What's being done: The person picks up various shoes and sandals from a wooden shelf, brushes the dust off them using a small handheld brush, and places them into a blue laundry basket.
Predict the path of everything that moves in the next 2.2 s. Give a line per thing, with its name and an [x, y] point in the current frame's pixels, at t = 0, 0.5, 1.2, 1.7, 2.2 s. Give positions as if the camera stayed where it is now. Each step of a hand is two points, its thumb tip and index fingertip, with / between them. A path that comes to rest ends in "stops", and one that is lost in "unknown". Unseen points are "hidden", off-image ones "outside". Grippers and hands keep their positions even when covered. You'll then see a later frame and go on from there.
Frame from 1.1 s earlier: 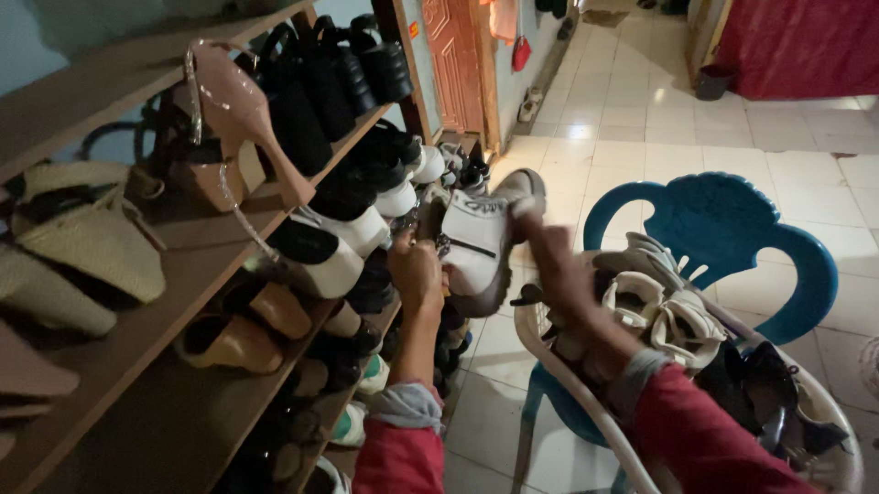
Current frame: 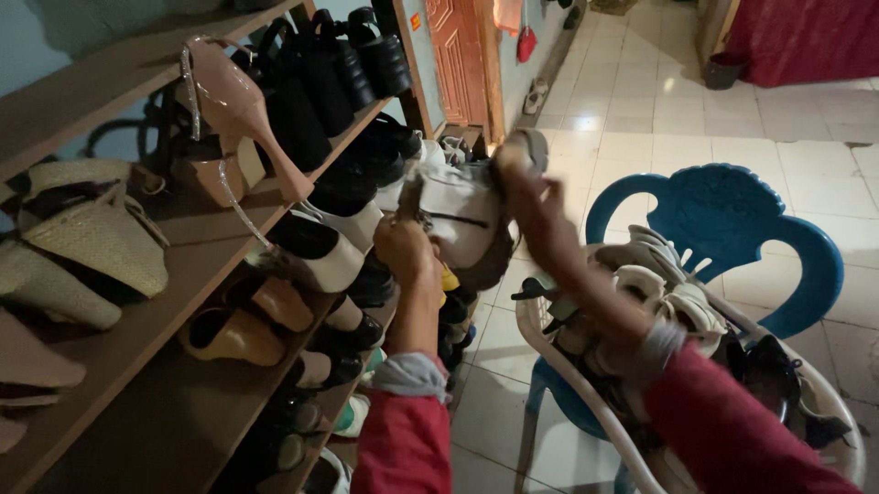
white lace-up ankle boot: [463, 214] [438, 170] outside outside outside
small wooden shoe brush: [510, 167] [478, 266] outside outside outside
left hand: [403, 219]/[409, 215] [393, 182]/[400, 175] outside outside outside
right hand: [530, 225]/[519, 188] [506, 269]/[483, 255] [359, 45]/outside outside outside

